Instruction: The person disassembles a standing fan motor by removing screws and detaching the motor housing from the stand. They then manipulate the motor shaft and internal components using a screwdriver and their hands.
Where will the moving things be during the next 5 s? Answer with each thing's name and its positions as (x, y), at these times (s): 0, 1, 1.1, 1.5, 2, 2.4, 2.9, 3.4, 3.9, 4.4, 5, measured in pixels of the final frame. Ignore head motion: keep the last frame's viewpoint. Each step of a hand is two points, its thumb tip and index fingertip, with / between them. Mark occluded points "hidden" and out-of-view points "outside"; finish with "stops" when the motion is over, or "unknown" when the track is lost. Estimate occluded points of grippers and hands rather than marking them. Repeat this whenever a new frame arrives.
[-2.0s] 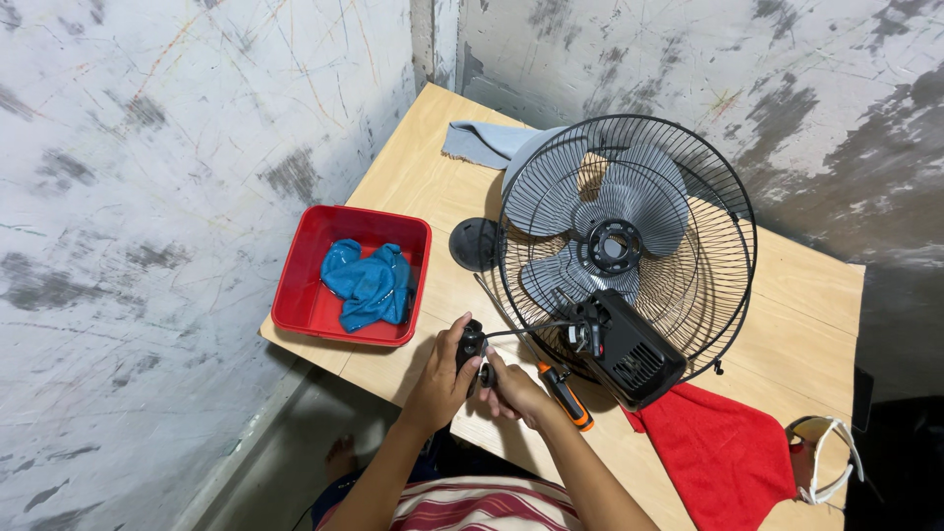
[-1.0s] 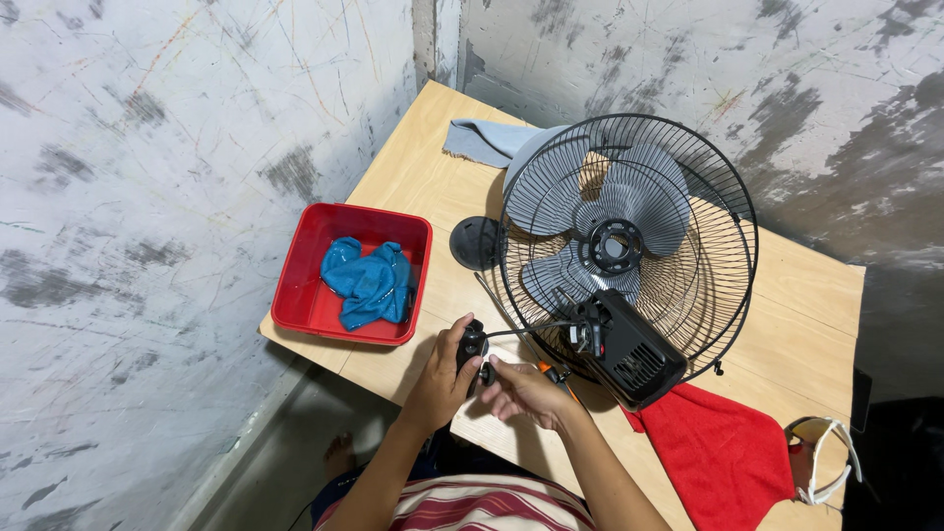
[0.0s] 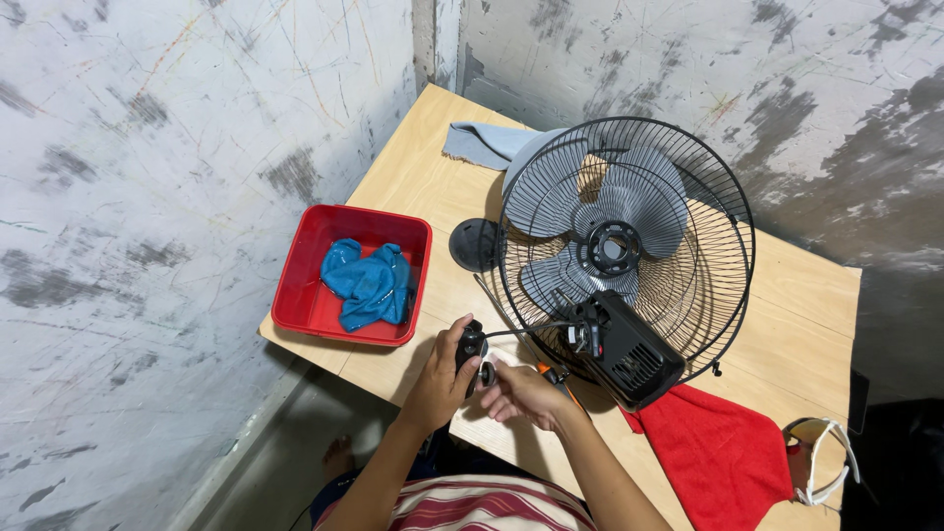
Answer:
black plastic fan neck joint: (470, 348) (470, 350) (469, 350) (471, 350) (472, 349) (472, 348) (471, 347) (468, 357) (477, 379) (511, 399) (526, 393)
metal fan stand pole: hidden hidden hidden hidden hidden hidden hidden (441, 437) (445, 444) (472, 458) (487, 457)
left hand: (477, 359)/(468, 317) (480, 359)/(469, 317) (480, 359)/(469, 317) (480, 359)/(471, 317) (482, 359)/(471, 317) (482, 360)/(470, 317) (480, 358)/(470, 315) (476, 363)/(452, 311) (422, 420)/(428, 408) (446, 406)/(443, 401) (507, 393)/(498, 352)
right hand: (492, 357)/(480, 386) (492, 384)/(484, 357) (502, 362)/(490, 354) (491, 390)/(488, 368) (498, 373)/(488, 349) (492, 366)/(483, 367) (497, 385)/(506, 369) (462, 422)/(471, 381) (459, 425)/(462, 401) (489, 442)/(495, 416) (508, 429)/(522, 397)

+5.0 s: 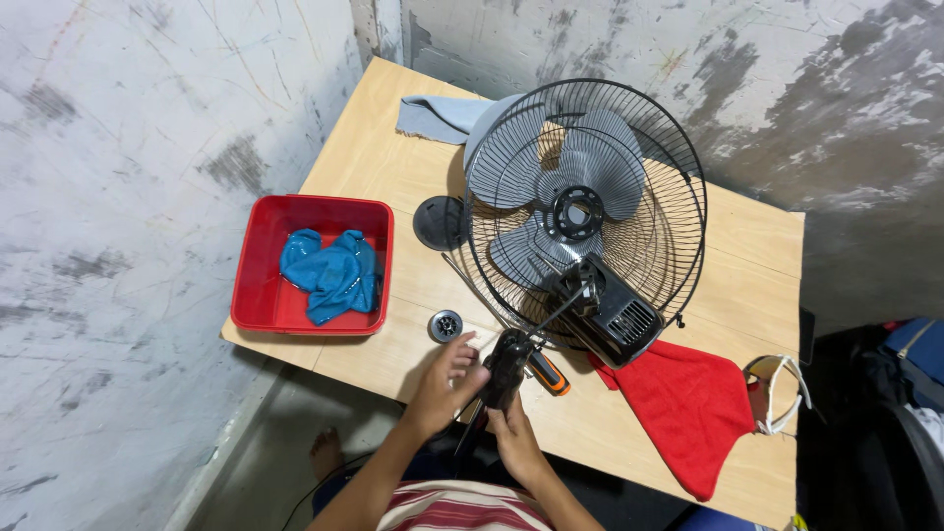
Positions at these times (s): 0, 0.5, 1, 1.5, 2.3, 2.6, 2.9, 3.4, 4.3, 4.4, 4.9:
black plastic fan neck joint: (504, 369) (502, 381) (508, 398) (502, 402) (520, 410) (526, 411) (570, 385) (546, 385) (568, 361) (572, 360) (546, 377)
metal fan stand pole: (470, 435) (473, 455) (475, 476) (470, 470) (462, 460) (481, 434) (500, 433) (503, 518) stops
left hand: (487, 370)/(474, 331) (522, 405)/(482, 354) (540, 447)/(523, 396) (527, 440)/(511, 408) (490, 416)/(477, 354) (506, 457)/(495, 440) (506, 485)/(488, 463) outside/(507, 519) (456, 434)/(466, 453) (460, 432)/(469, 451) (478, 427)/(495, 389)
right hand: (490, 405)/(500, 373) (478, 426)/(477, 408) (469, 423)/(472, 411) (458, 424)/(458, 414) (484, 443)/(496, 398) (492, 441)/(508, 401) (547, 405)/(556, 348) (578, 339)/(526, 361) (594, 320)/(538, 341) (598, 319)/(539, 339) (559, 372)/(538, 348)

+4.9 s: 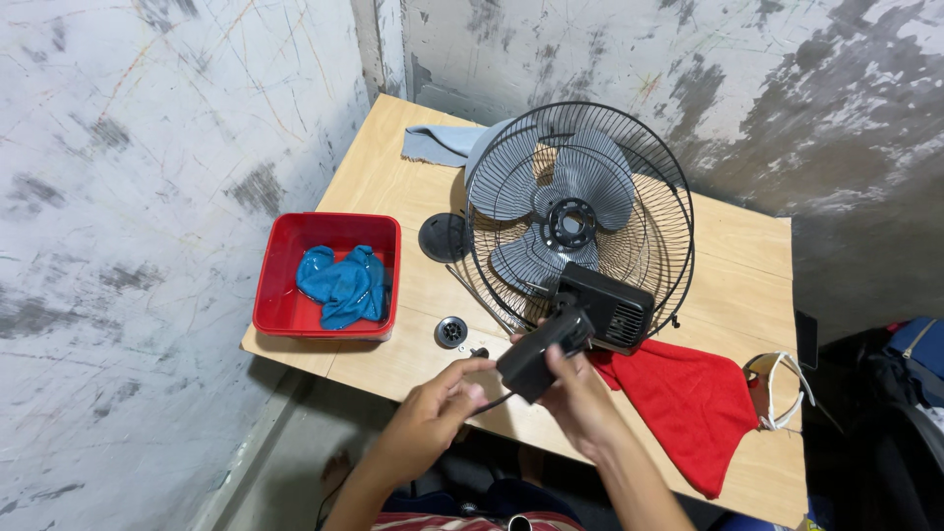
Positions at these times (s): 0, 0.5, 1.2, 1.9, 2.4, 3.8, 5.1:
black plastic fan neck joint: (543, 355) (521, 372) (518, 370) (544, 391) (546, 386) (524, 391) (522, 397)
left hand: (480, 394)/(495, 363) (509, 406)/(503, 357) (502, 399)/(508, 347) (503, 330)/(509, 323) (509, 325)/(502, 328) (515, 374)/(522, 364) (516, 388)/(519, 365)
right hand: (553, 347)/(535, 332) (503, 397)/(531, 329) (502, 399)/(523, 329) (531, 415)/(547, 354) (531, 407)/(550, 349) (506, 409)/(522, 351) (507, 418)/(516, 361)

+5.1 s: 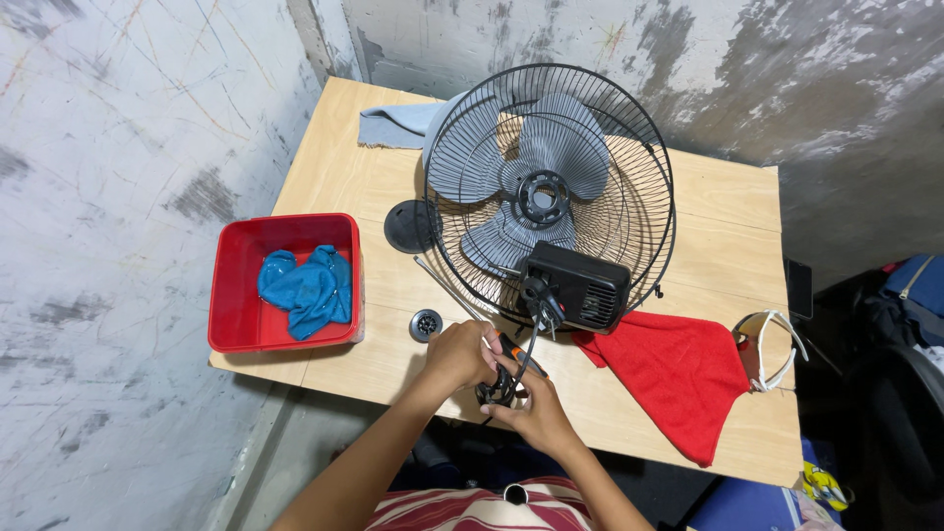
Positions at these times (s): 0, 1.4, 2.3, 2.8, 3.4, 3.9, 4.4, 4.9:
black plastic fan neck joint: (497, 389) (488, 387) (482, 380) (455, 371) (454, 374) (453, 374) (449, 378) (443, 379)
left hand: (491, 380)/(492, 356) (482, 383)/(483, 355) (482, 372)/(483, 353) (440, 338)/(461, 356) (445, 344)/(463, 359) (444, 345)/(461, 358) (441, 349)/(460, 365) (432, 353)/(452, 363)
right hand: (483, 412)/(489, 353) (475, 409)/(484, 355) (472, 405)/(480, 351) (505, 370)/(511, 344) (554, 336)/(536, 338) (535, 340)/(541, 316) (522, 344)/(537, 314) (508, 348)/(500, 296)

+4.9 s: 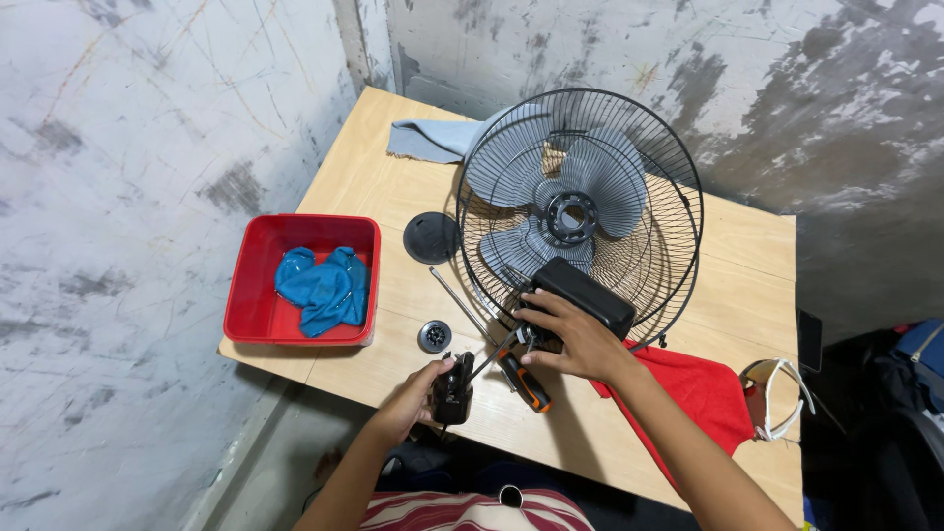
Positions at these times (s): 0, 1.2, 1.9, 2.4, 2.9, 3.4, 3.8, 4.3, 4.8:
black plastic fan neck joint: (453, 389) (453, 388) (448, 411) (455, 427) (474, 409) (449, 396) (455, 406) stops
left hand: (445, 362)/(463, 375) (448, 365)/(462, 370) (471, 370)/(439, 411) (477, 386)/(445, 431) (483, 384)/(469, 386) (444, 361)/(434, 392) (450, 371)/(439, 402) stops
right hand: (522, 365)/(518, 313) (516, 373)/(515, 317) (499, 378)/(483, 389) (507, 388)/(483, 391) (494, 386)/(475, 391) (547, 397)/(530, 398) (547, 396)/(540, 390) (543, 390)/(531, 380) (544, 387)/(531, 377)

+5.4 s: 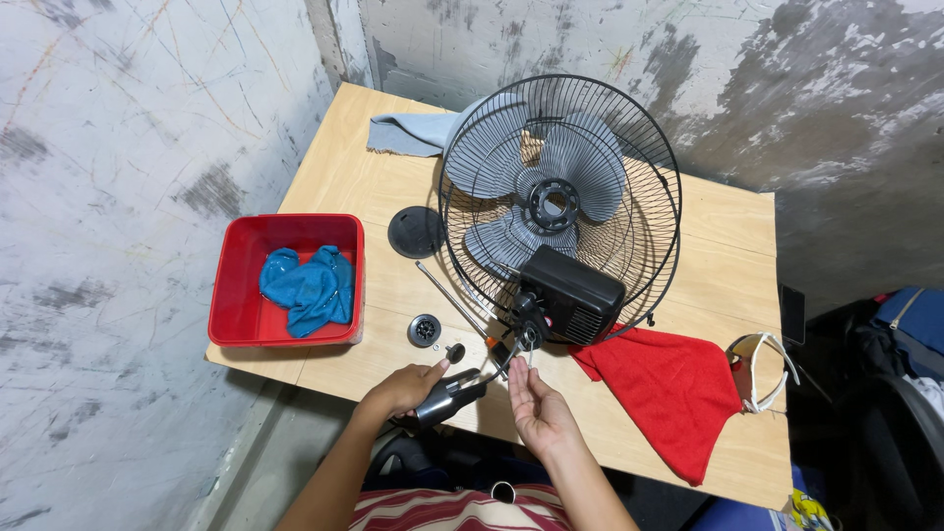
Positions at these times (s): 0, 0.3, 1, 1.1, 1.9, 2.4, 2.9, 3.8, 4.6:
black plastic fan neck joint: (448, 398) (449, 399) (445, 395) (444, 396) (422, 370) (428, 377) (426, 379) (423, 343) (428, 337)
wire fan guard with blades: (559, 205) (559, 205) (559, 205) (559, 205) (566, 205) (570, 206) (573, 206) (582, 208) (581, 202)
left hand: (447, 362)/(435, 392) (451, 368)/(436, 400) (454, 405)/(448, 388) (453, 405)/(448, 390) (432, 379)/(421, 365) (430, 375)/(433, 370) (429, 377)/(431, 374) (434, 357)/(408, 348) (434, 357)/(408, 348)
right hand: (533, 371)/(523, 362) (532, 367)/(518, 361) (521, 356)/(514, 360) (521, 352)/(514, 356) (514, 350)/(510, 348) (509, 347)/(505, 345) (499, 350)/(509, 340) (486, 347)/(492, 274) (485, 344)/(493, 275)

